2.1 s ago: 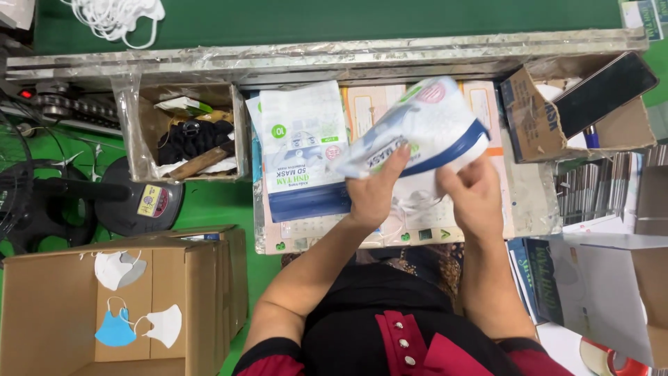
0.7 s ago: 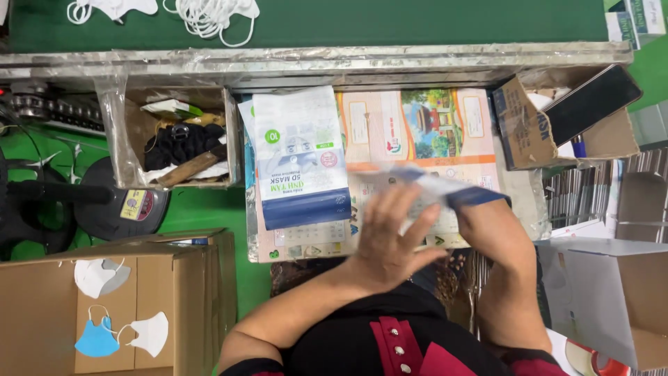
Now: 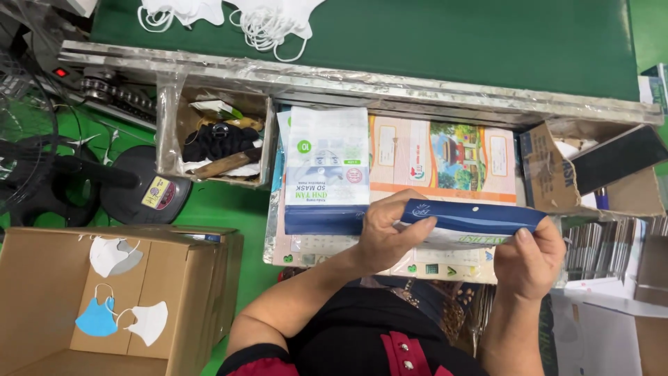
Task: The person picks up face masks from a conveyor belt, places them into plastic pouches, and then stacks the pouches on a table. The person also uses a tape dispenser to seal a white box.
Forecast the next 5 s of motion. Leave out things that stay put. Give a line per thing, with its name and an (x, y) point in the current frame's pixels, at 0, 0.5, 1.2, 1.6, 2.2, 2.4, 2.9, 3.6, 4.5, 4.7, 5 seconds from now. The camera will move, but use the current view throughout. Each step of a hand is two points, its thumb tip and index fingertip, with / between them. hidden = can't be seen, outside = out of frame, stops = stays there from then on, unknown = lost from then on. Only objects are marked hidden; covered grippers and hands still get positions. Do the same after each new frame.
white and blue mask pouch: (470, 223) (490, 183) stops
white and blue mask pouch: (328, 170) (328, 170) (328, 170) (328, 170) (328, 170) (328, 170) (328, 170) (332, 175) (400, 181) (418, 176) (450, 178)
stack of white face masks: (273, 19) outside outside (444, 124) (462, 223) (459, 228) (457, 229) (480, 216) (425, 239) (437, 237) (487, 244)
left hand: (429, 222)/(433, 222) (311, 47)/outside (291, 17)/(294, 7) (406, 157)/(417, 139) (423, 238)/(425, 204) (420, 230)/(424, 211) (426, 245)/(432, 207) (316, 232)/(319, 232) (381, 221)/(378, 227) (394, 212)/(389, 220) (426, 262)/(423, 254)
right hand: (525, 234)/(521, 221) (547, 196)/(589, 174) (429, 189)/(422, 172) (438, 151)/(421, 137) (441, 251)/(462, 212) (435, 247)/(451, 214) (434, 240)/(445, 222) (526, 228)/(508, 217) (425, 218)/(421, 209) (442, 214)/(451, 208) (498, 217)/(513, 207)

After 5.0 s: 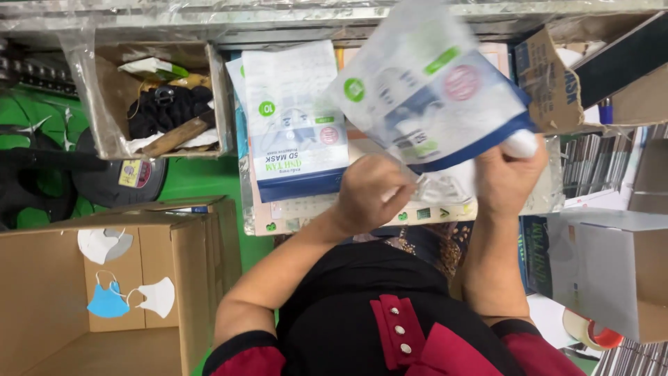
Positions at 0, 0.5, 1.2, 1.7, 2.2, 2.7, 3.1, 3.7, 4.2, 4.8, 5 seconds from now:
white and blue mask pouch: (430, 92) (411, 106) (438, 94) (429, 160) (436, 162) (469, 97) stops
stack of white face masks: (454, 172) (417, 171) (426, 123) hidden hidden hidden hidden hidden hidden hidden hidden
stack of white face masks: outside outside outside outside outside outside outside (443, 139) (412, 160) (425, 181) (475, 190)
left hand: (407, 193)/(402, 185) (413, 156)/(407, 130) (431, 167)/(436, 155) (389, 161)/(387, 161) (401, 158)/(405, 152) (312, 10)/outside outside (432, 165)/(432, 116) (400, 163)/(394, 140) (408, 173)/(409, 160) (367, 177)/(360, 177)
right hand: (483, 130)/(501, 115) (437, 166)/(432, 155) (437, 162)/(429, 124) (490, 160)/(537, 129) (481, 158)/(480, 146) (588, 129)/(635, 101) (510, 125)/(513, 102) (438, 160)/(436, 139) (413, 177)/(427, 140) (423, 185)/(421, 130) (462, 174)/(452, 152)

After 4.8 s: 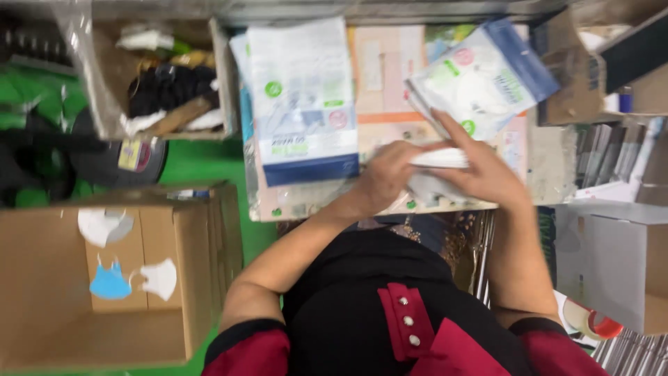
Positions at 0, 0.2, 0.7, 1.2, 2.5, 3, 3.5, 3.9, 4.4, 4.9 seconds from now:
white and blue mask pouch: (304, 101) (304, 101) (300, 113) (432, 95) (459, 86) (413, 174) (435, 195) (486, 130) (520, 93) (520, 93)
stack of white face masks: (438, 167) (495, 177) (459, 156) (453, 172) (444, 118) hidden hidden hidden hidden hidden
stack of white face masks: outside outside outside outside outside outside outside outside outside (444, 41)
left hand: (418, 160)/(420, 146) (377, 161)/(369, 161) (292, 174)/(291, 172) (420, 160)/(408, 162) (440, 165)/(446, 145) (381, 188)/(383, 177) (393, 188)/(394, 182) (437, 140)/(425, 84) outside (394, 74)/(407, 43)
right hand: (434, 172)/(436, 114) (474, 162)/(466, 139) (477, 136)/(480, 113) (459, 141)/(469, 127) (458, 152)/(451, 123) (469, 174)/(515, 144) (476, 186)/(474, 187) (481, 155)/(483, 148) (543, 141)/(603, 110) (462, 128)/(452, 78)

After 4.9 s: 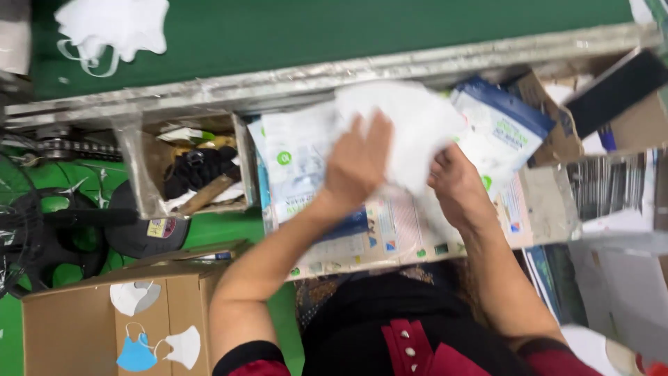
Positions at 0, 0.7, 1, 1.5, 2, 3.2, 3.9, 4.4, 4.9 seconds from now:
white and blue mask pouch: (305, 167) (305, 167) (305, 167) (305, 167) (310, 180) (376, 152) (427, 168) (399, 237) (415, 263)
stack of white face masks: (402, 125) (430, 219) (426, 223) (424, 255) (420, 250) (420, 230) (429, 202) hidden hidden
left hand: (378, 141)/(384, 117) (411, 225)/(408, 199) (410, 227)/(408, 194) (402, 243)/(397, 237) (305, 233)/(307, 225) (401, 205)/(398, 193) (442, 239)/(449, 223) (374, 249)/(372, 240) (391, 276)/(392, 270)
right hand: (442, 179)/(427, 139) (423, 236)/(434, 191) (431, 222)/(430, 213) (449, 246)/(432, 220) (448, 202)/(448, 179) (436, 216)/(439, 190) (451, 219)/(440, 194) (454, 236)/(486, 209) (447, 252)/(444, 249)

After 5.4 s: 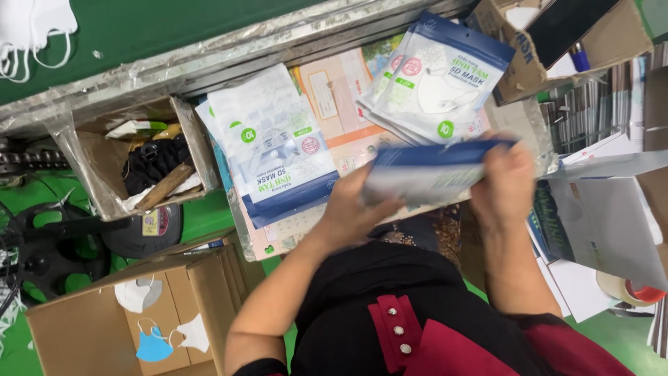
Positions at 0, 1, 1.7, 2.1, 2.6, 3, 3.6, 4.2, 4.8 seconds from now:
white and blue mask pouch: (433, 172) (405, 88) stops
stack of white face masks: (33, 21) (33, 21) (33, 21) (33, 21) (33, 21) (33, 21) (33, 21) (304, 51) (395, 169)
right hand: (484, 155)/(481, 153) (361, 170)/(354, 161) (377, 155)/(370, 152) (381, 148)/(376, 145) (359, 163)/(352, 158) (354, 162)/(347, 157) (351, 158)/(343, 153) (353, 138)/(357, 95) (389, 184)/(399, 137)

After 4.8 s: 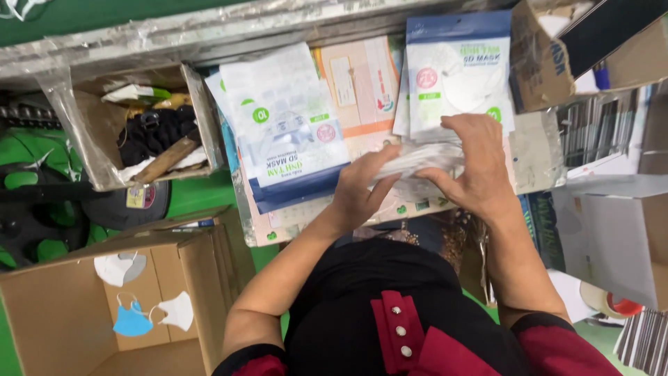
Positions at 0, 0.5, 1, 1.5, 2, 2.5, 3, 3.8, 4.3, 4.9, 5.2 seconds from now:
white and blue mask pouch: (285, 120) (285, 120) (285, 120) (260, 128) (338, 118) (408, 99) (393, 87) (386, 83) (406, 89) (405, 125) (428, 170)
stack of white face masks: (420, 159) (395, 170) (390, 171) (458, 178) (381, 193) (492, 171) (446, 174) (387, 161) (398, 146) hidden hidden
left hand: (400, 176)/(396, 148) (392, 180)/(387, 161) (385, 183)/(378, 154) (284, 195)/(283, 195) (332, 194)/(325, 197) (377, 145)/(361, 161) (411, 178)/(402, 184) (398, 168)/(391, 141) (405, 153)/(398, 125) (433, 222)/(427, 197) (399, 180)/(390, 170)
right hand: (417, 172)/(437, 124) (398, 186)/(404, 151) (400, 185)/(396, 154) (444, 168)/(435, 150) (392, 164)/(389, 143) (444, 159)/(442, 140) (444, 133)/(455, 123) (415, 160)/(411, 144) (416, 148)/(422, 131) (428, 159)/(418, 146) (413, 189)/(407, 174)

